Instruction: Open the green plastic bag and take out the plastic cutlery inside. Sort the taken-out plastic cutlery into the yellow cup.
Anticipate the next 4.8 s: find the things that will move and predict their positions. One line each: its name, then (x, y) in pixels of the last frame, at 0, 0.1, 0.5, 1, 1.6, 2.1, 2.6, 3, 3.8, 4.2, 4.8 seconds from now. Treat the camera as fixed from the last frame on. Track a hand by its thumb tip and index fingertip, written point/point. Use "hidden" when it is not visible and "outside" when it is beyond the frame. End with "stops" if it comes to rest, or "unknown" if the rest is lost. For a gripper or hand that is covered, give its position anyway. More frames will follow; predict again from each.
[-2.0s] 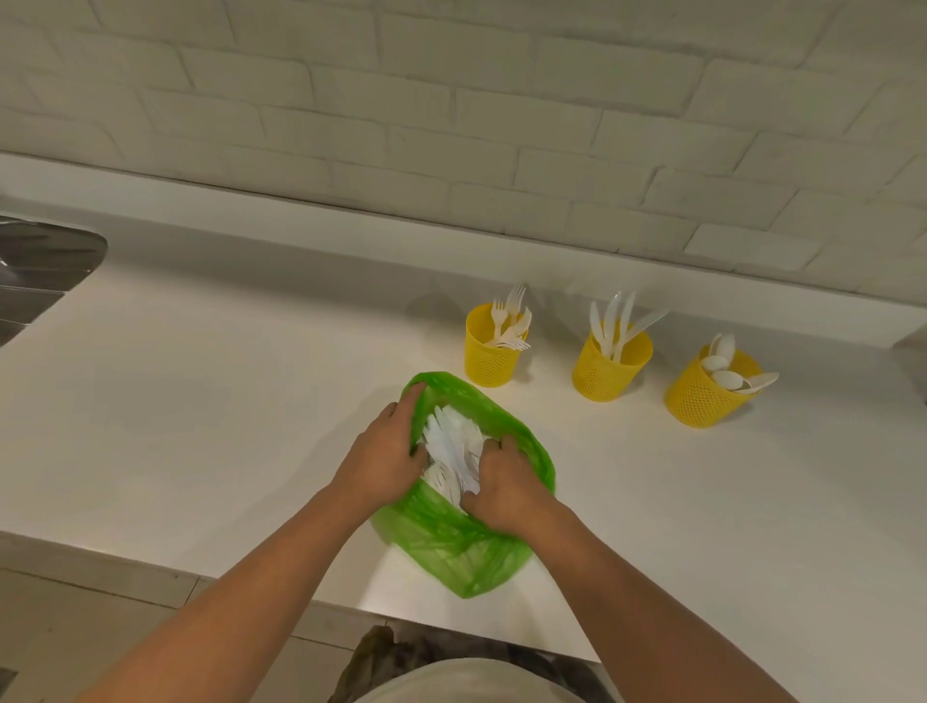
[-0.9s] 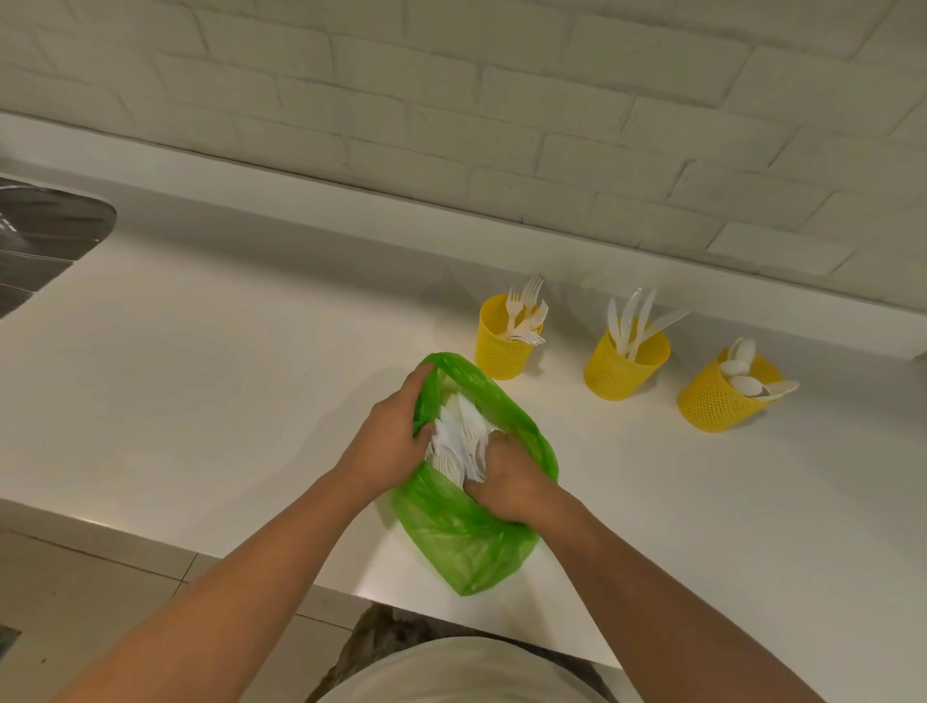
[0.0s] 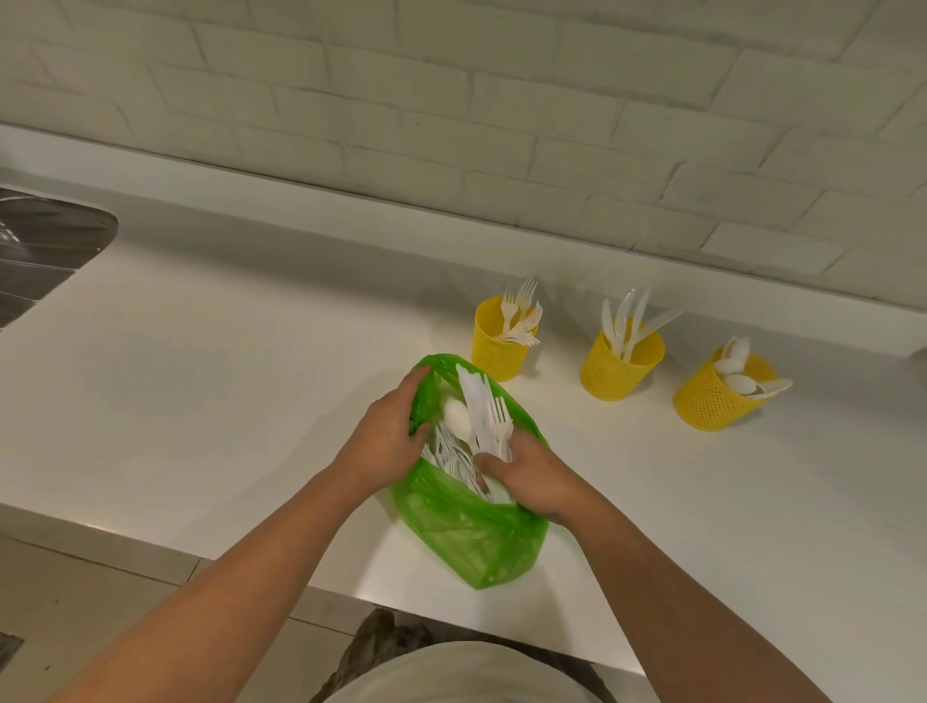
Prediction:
green plastic bag: (468, 493) (468, 492) (484, 479) stops
bunch of white plastic knives: (487, 428) (491, 427) (509, 413) (593, 328) (509, 383) (557, 364) (602, 357) (602, 371) (597, 365) (503, 322) (469, 320)
pair of white plastic forks: (500, 428) (504, 424) (525, 401) (615, 326) (524, 368) (577, 349) (637, 340) (675, 352) (667, 335) (583, 245) hidden
white plastic spoon: (462, 428) (466, 420) (508, 377) (576, 309) (483, 369) (532, 343) (589, 352) (591, 363) (589, 359) (494, 318) (461, 317)
left hand: (428, 423)/(424, 362) (430, 423)/(436, 370) (442, 334)/(445, 305) (481, 323)/(518, 330) (560, 376)/(563, 375) (576, 339)/(593, 356) (637, 339)/(643, 344) (629, 357)/(637, 355) (623, 353)/(619, 352) (527, 306)/(527, 304) (492, 306)/(492, 308)
right hand: (476, 454)/(473, 434) (475, 447)/(471, 430) (488, 429)/(489, 432) (550, 330)/(556, 339) (485, 429)/(468, 387) (556, 393)/(535, 397) (626, 372)/(632, 381) (655, 367)/(655, 361) (665, 339)/(657, 344) (591, 244)/(578, 249) (496, 276)/(508, 288)

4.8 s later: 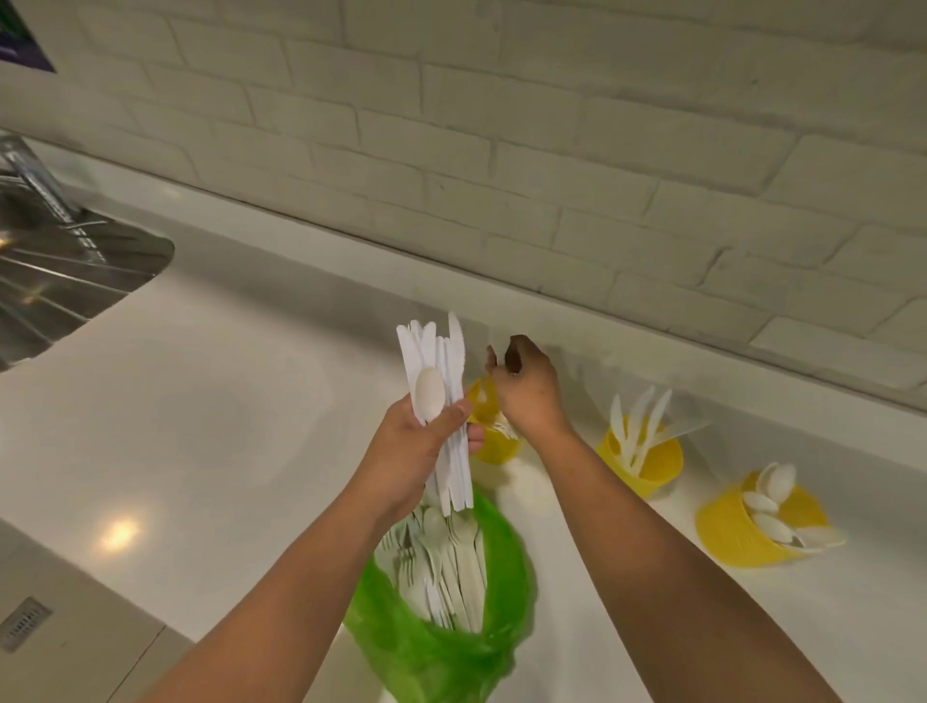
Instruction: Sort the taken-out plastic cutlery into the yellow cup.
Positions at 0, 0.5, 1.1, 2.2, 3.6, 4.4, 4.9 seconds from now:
bunch of white plastic knives: (440, 413) (462, 420) (537, 457) (651, 491) (700, 461) (772, 409) (663, 427)
white plastic spoon: (432, 409) (453, 406) (591, 435) hidden hidden hidden hidden
left hand: (467, 401)/(469, 401) (490, 398)/(501, 405) (570, 413)/(588, 436) (699, 492)/(722, 475) (684, 546)/(673, 530) (623, 459)/(632, 446) (618, 470)/(620, 457)
right hand: (493, 356)/(504, 370) (501, 412)/(501, 404) (565, 470)/(588, 485) (824, 481)/(834, 456) (673, 435)/(662, 446) (735, 389)/(719, 407) (634, 419)/(652, 439)

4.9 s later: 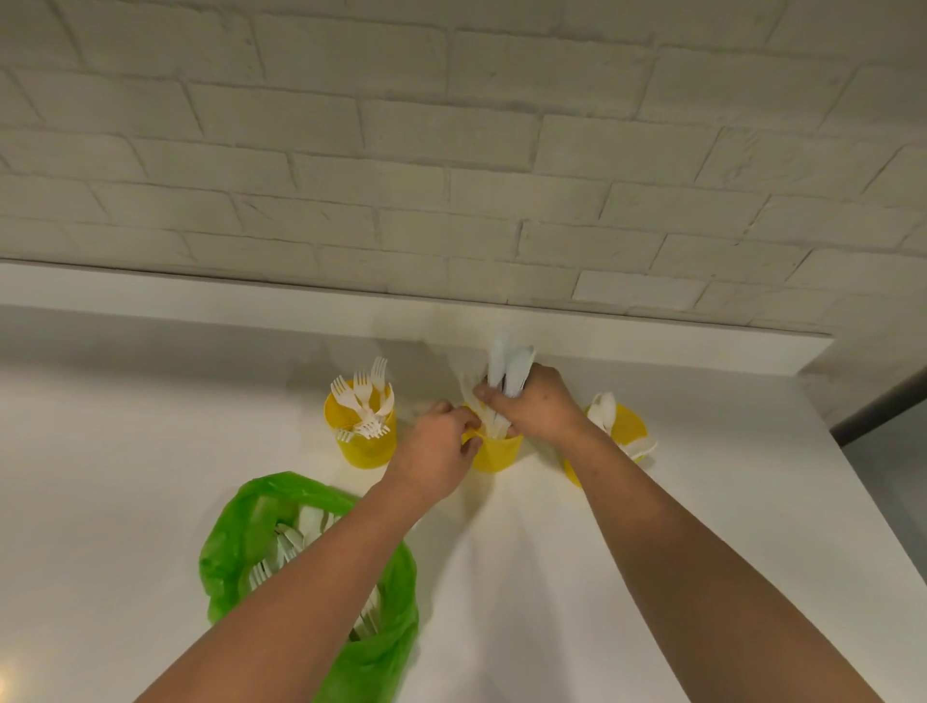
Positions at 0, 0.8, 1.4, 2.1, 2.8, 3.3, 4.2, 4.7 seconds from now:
green plastic bag: (304, 583) (304, 583) (304, 583) (301, 628) (286, 640) (287, 633) (278, 642) (279, 642)
bundle of mixed white cutlery: hidden hidden hidden (310, 577) (290, 587) (304, 573) (299, 572) (297, 569)
left hand: (476, 438)/(478, 426) (485, 387)/(486, 350) (422, 402)/(439, 372) (274, 588)/(297, 549) (263, 612)/(284, 555) (250, 590)/(270, 554) (267, 606)/(280, 551) (267, 598)/(278, 545)
right hand: (475, 388)/(496, 401) (513, 392)/(510, 374) (515, 388)/(490, 361) (328, 598)/(341, 594) (265, 656)/(316, 543) (268, 639)/(331, 554) (274, 629)/(325, 556) (287, 619)/(309, 585)

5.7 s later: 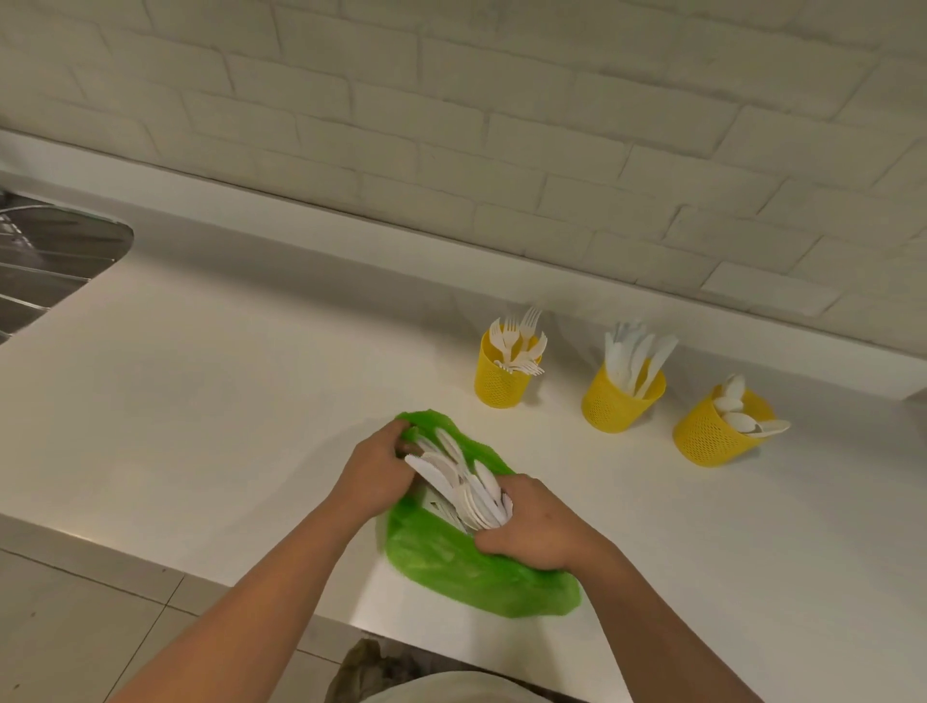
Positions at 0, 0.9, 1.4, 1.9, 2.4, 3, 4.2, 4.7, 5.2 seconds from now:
green plastic bag: (466, 533) (474, 544) (485, 526) stops
bundle of mixed white cutlery: (466, 490) (494, 489) (551, 395) (550, 353) (573, 333) (567, 372) (558, 349) (545, 343) (541, 361)
left hand: (418, 458)/(423, 429) (467, 431)/(491, 414) (479, 338)/(501, 339) (512, 385)/(535, 383) (512, 353)/(555, 373) (624, 243)/(630, 286) (590, 333)/(600, 344) (565, 338)/(579, 341) (569, 354)/(582, 349)
right hand: (475, 539)/(472, 516) (477, 529)/(474, 496) (518, 397)/(528, 374) (509, 379)/(537, 339) (528, 353)/(546, 328) (524, 396)/(530, 384) (581, 358)/(569, 337) (577, 360)/(581, 364) (599, 358)/(599, 360)

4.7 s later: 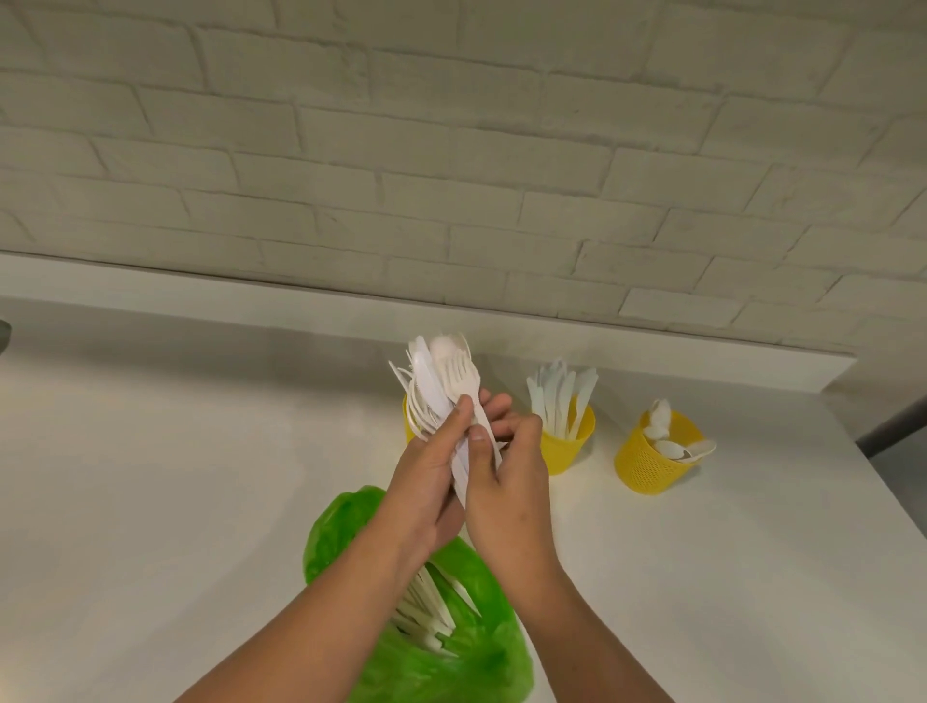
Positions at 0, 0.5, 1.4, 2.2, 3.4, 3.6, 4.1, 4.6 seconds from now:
bundle of mixed white cutlery: (450, 410) (453, 426) (457, 426) (447, 415) (414, 407) (409, 406) (405, 407) (417, 418)
bunch of white plastic forks: hidden (515, 394) (549, 390) (553, 405) (451, 437) (454, 426) (448, 416) (491, 405)
left hand: (469, 403)/(490, 400) (479, 417)/(495, 406) (482, 414)/(486, 401) (477, 409)/(479, 416) (407, 380)/(473, 395) (410, 367)/(474, 388) (426, 378)/(462, 390) (435, 372)/(453, 393)
right hand: (484, 426)/(488, 430) (507, 420)/(507, 422) (541, 399)/(527, 413) (545, 408)/(532, 415) (443, 450)/(447, 451) (447, 437)/(444, 429) (442, 440)/(436, 435) (490, 416)/(471, 420)

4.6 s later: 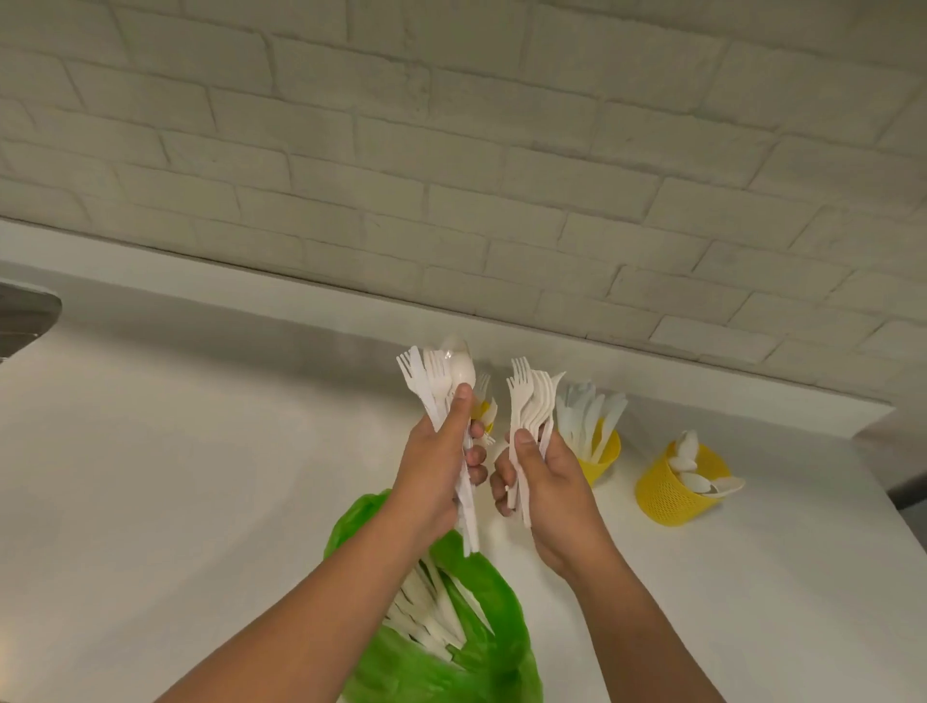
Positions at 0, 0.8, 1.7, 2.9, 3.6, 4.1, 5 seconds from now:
bundle of mixed white cutlery: (449, 428) (528, 472) (391, 432) (386, 426) (419, 413) (529, 471) (529, 479)
bunch of white plastic forks: (529, 423) (660, 414) (465, 353) (454, 398) (493, 415) stops
bunch of white plastic spoons: hidden hidden hidden hidden hidden (560, 397) (683, 394)
left hand: (471, 384)/(486, 406) (576, 491)/(563, 474) (432, 437)/(417, 436) (430, 430)/(414, 430) (464, 426)/(457, 407) (560, 495)/(560, 501) (565, 472)/(582, 466)
right hand: (521, 432)/(502, 435) (581, 401)/(581, 420) (446, 368)/(446, 366) (423, 411)/(444, 398) (454, 375)/(450, 341) (541, 403)/(544, 435) (671, 377)/(651, 394)

